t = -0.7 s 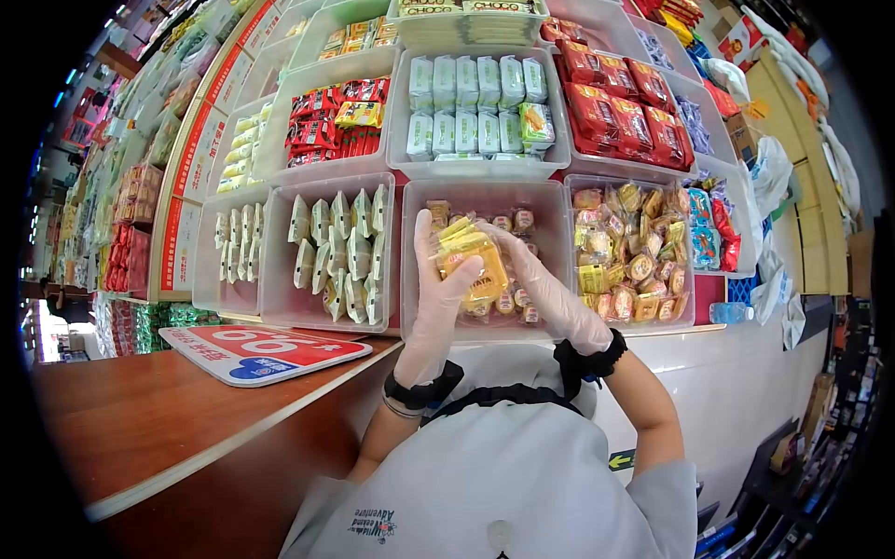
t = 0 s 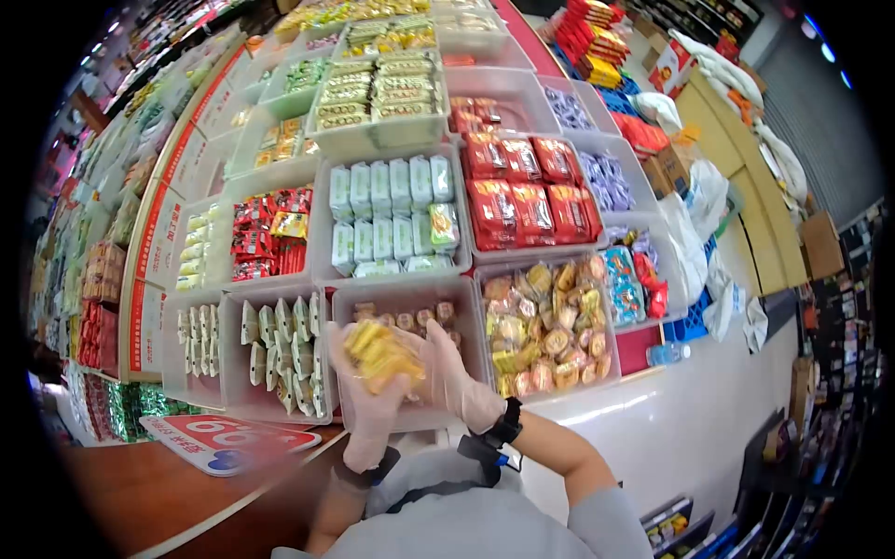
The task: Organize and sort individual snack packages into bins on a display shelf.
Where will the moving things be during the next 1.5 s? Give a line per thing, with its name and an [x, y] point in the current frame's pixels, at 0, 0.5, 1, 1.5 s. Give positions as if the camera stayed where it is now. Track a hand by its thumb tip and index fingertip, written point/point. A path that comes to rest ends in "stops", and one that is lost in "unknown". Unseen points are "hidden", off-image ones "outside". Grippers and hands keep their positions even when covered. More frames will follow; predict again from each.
stack of yellow snack packets: [382, 355] [406, 380] [433, 389] [432, 406]
left hand: [405, 371]/[335, 323] [421, 392]/[363, 349] [449, 400]/[389, 347] [452, 417]/[399, 352]
right hand: [428, 314]/[385, 325] [431, 349]/[395, 353] [456, 367]/[430, 348] [458, 405]/[441, 366]

